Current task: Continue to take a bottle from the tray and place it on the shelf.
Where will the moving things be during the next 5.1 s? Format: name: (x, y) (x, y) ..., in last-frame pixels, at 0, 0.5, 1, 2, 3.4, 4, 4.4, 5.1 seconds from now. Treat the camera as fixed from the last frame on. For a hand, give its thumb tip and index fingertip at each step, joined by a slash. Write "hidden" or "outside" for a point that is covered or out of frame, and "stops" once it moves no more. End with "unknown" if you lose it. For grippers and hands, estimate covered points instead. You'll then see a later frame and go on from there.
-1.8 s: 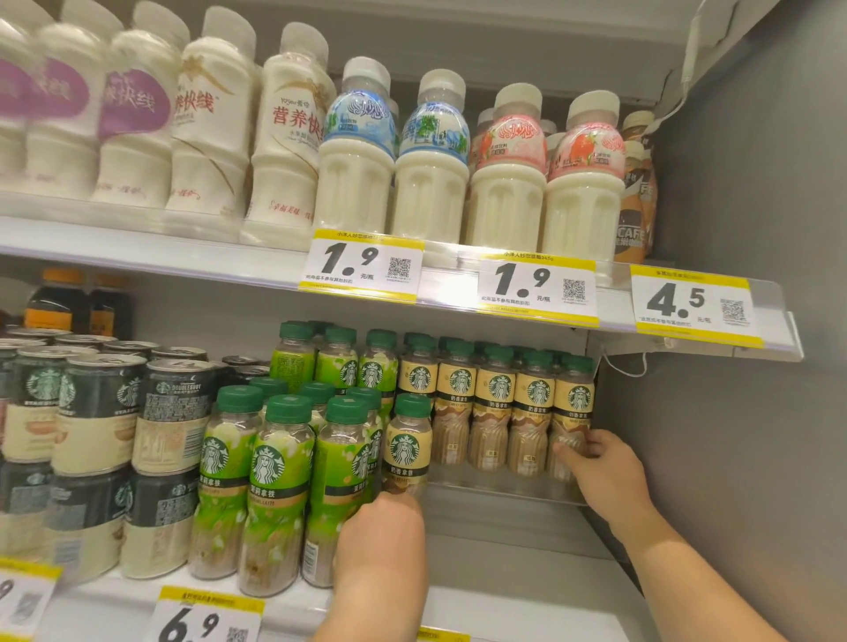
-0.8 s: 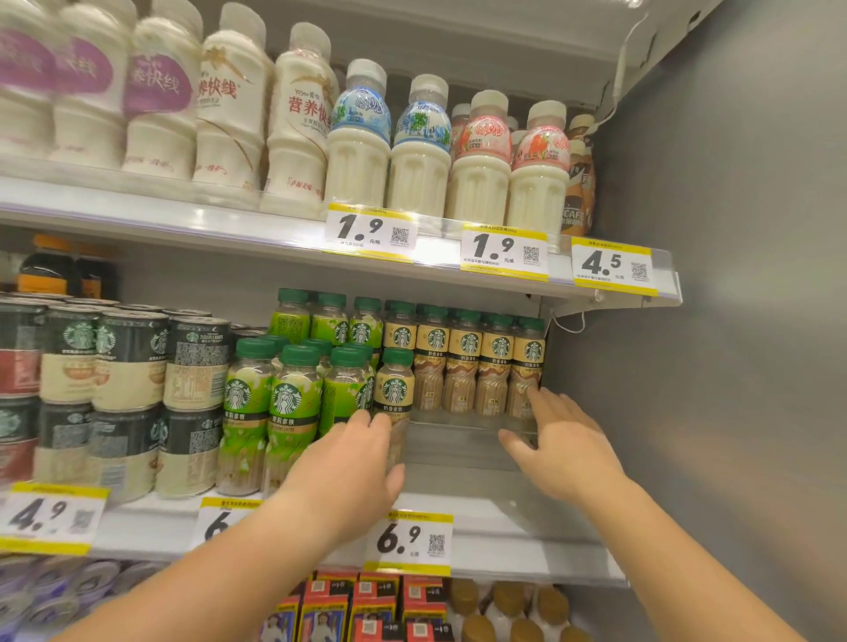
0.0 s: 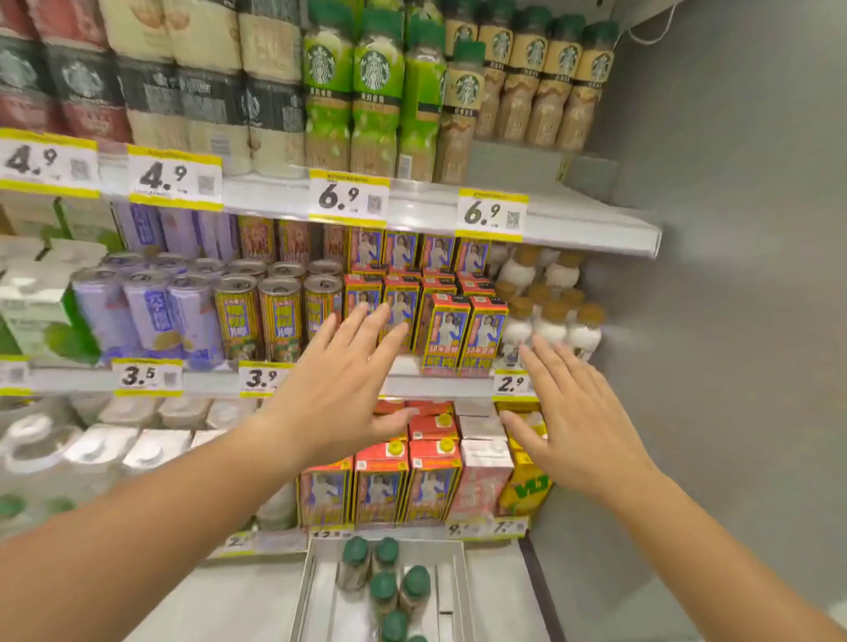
beige Starbucks coffee bottle with green cap: (353, 564) (353, 564) (355, 562) (377, 471) (488, 140) stops
beige Starbucks coffee bottle with green cap: (414, 592) (414, 592) (414, 592) (460, 476) (531, 155) (513, 159) (510, 159) (516, 147)
left hand: (411, 419)/(392, 339) (355, 589)/(344, 522) (359, 592)/(338, 555) (394, 489)/(382, 462) (526, 133)/(475, 116) (514, 148)/(478, 151) (510, 145)/(484, 148) (518, 235)/(497, 156)
right hand: (503, 421)/(521, 356) (451, 591)/(459, 532) (414, 615)/(421, 565) (453, 479)/(458, 452) (538, 126)/(548, 113) (524, 159)/(534, 163) (527, 159)/(534, 162) (554, 220)/(579, 160)

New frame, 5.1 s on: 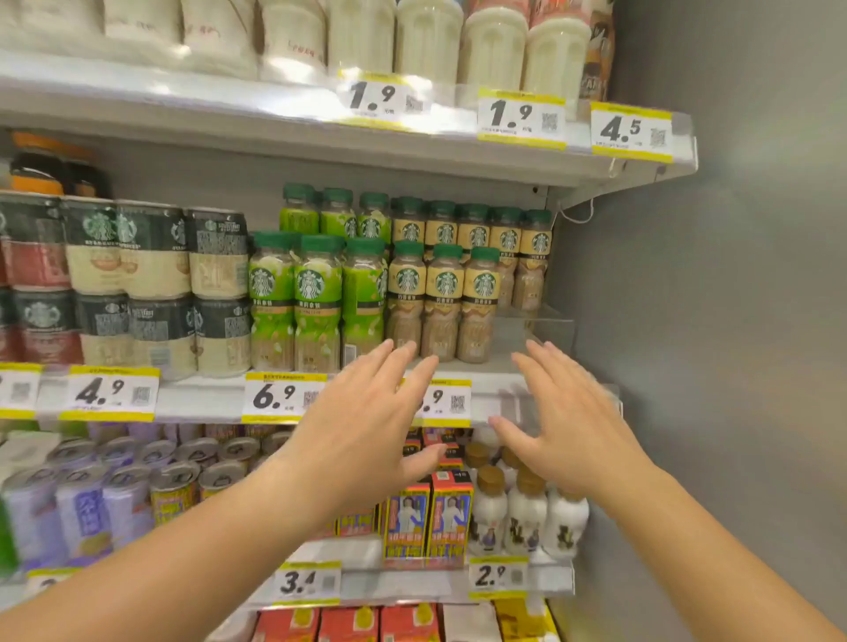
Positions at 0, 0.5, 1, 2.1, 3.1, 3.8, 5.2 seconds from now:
beige Starbucks coffee bottle with green cap: hidden outside outside outside (397, 414) (514, 306) (519, 299)
beige Starbucks coffee bottle with green cap: outside outside outside outside (552, 414) (565, 306) (552, 303)
left hand: (444, 445)/(425, 355) outside/(330, 621) outside outside (428, 426)/(424, 383) (528, 315)/(512, 310) (522, 330)/(497, 339)
right hand: (491, 413)/(514, 346) outside/(466, 599) outside outside (541, 408)/(555, 368) (550, 312)/(565, 285) (544, 326)/(548, 324)

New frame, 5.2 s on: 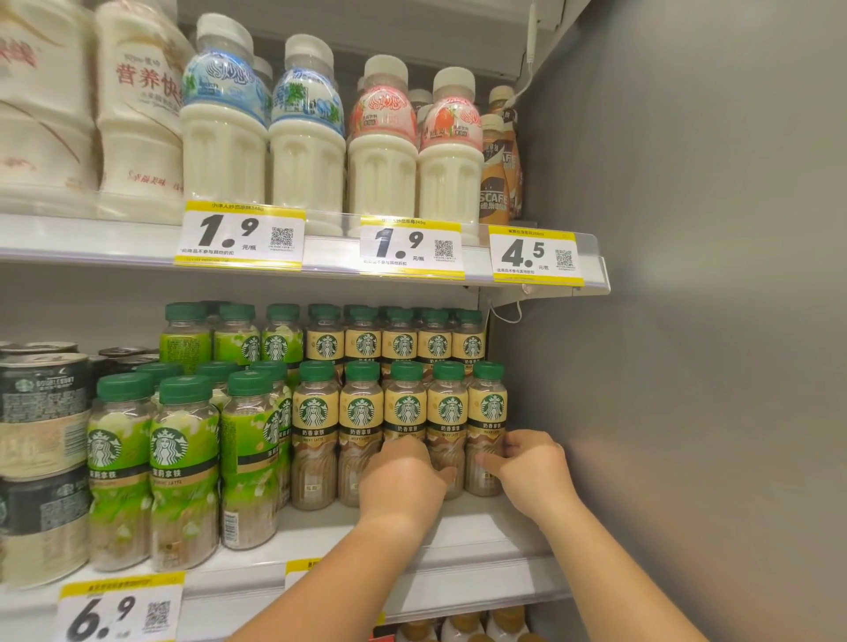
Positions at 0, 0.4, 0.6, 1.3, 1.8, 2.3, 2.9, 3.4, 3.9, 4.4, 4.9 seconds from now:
beige Starbucks coffee bottle with green cap: outside outside outside outside outside outside outside outside outside (302, 434) (326, 465)
beige Starbucks coffee bottle with green cap: outside outside outside outside outside outside outside outside outside (427, 438) (398, 458)
left hand: (454, 466)/(423, 485) (445, 483)/(416, 481) (417, 527)/(393, 453) outside outside outside outside outside outside (317, 373)/(281, 397) (351, 404)/(306, 436)
right hand: (479, 457)/(485, 452) (477, 459)/(493, 441) (452, 494)/(485, 443) outside outside outside outside outside outside (417, 419)/(411, 393) (389, 432)/(410, 399)

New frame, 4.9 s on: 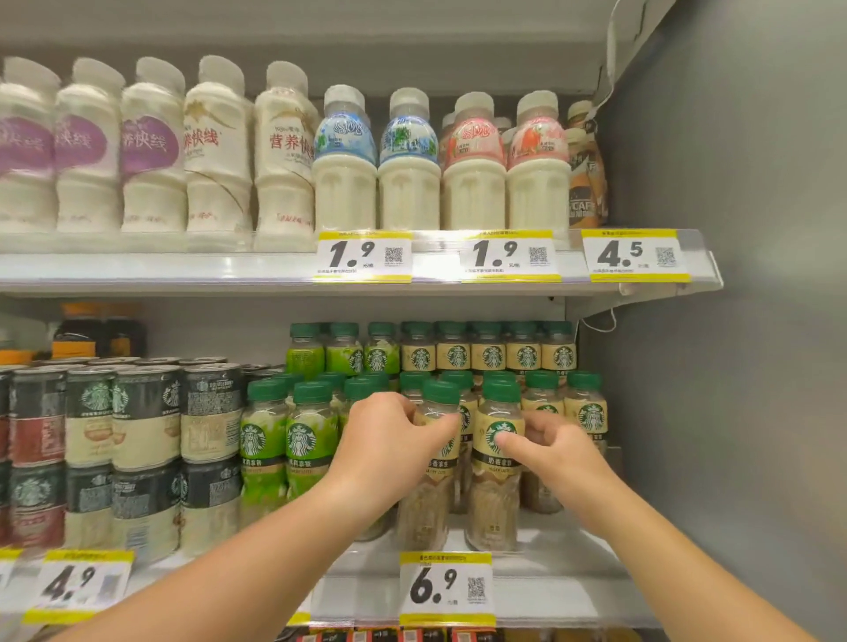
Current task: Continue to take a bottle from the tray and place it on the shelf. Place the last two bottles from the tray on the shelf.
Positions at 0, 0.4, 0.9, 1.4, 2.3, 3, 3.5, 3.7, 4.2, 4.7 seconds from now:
beige Starbucks coffee bottle with green cap: (430, 466) (420, 467) (419, 459) stops
beige Starbucks coffee bottle with green cap: (495, 466) (490, 467) (477, 460) (458, 454) (463, 434) stops
left hand: (454, 406)/(414, 434) (441, 402)/(398, 408) (441, 490)/(389, 515) (431, 485)/(385, 510) outside/(367, 507) outside outside outside outside outside
right hand: (489, 434)/(504, 407) (486, 451)/(482, 427) (468, 498)/(486, 482) (451, 486)/(462, 471) (446, 637)/(479, 499) outside outside outside outside outside

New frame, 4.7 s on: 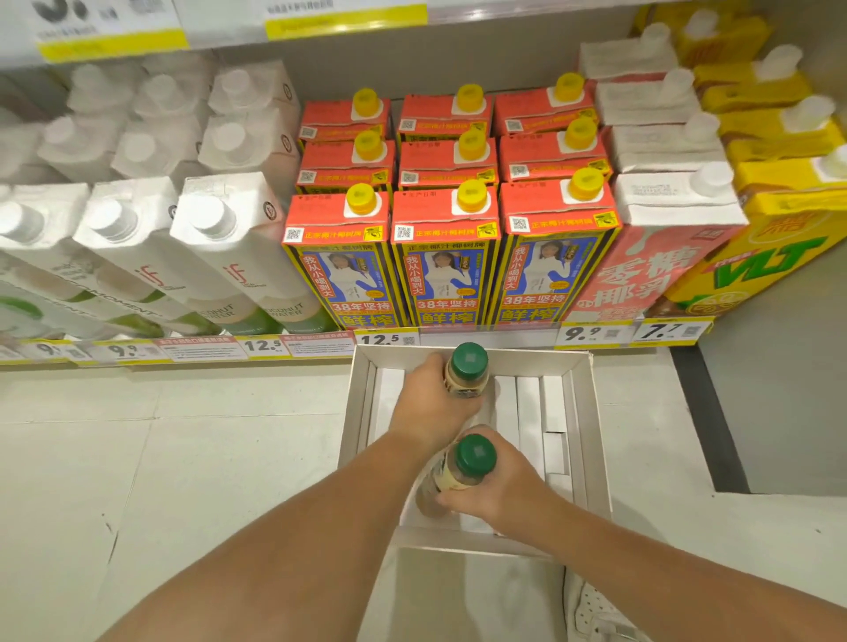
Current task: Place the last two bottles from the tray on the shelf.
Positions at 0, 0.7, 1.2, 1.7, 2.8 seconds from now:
beige Starbucks coffee bottle with green cap: (466, 375) (520, 125) hidden hidden hidden
beige Starbucks coffee bottle with green cap: (457, 475) (755, 245) hidden hidden hidden
left hand: (485, 396)/(462, 366) (555, 219)/(517, 177) unknown
right hand: (435, 504)/(450, 455) (663, 268)/(687, 161) unknown

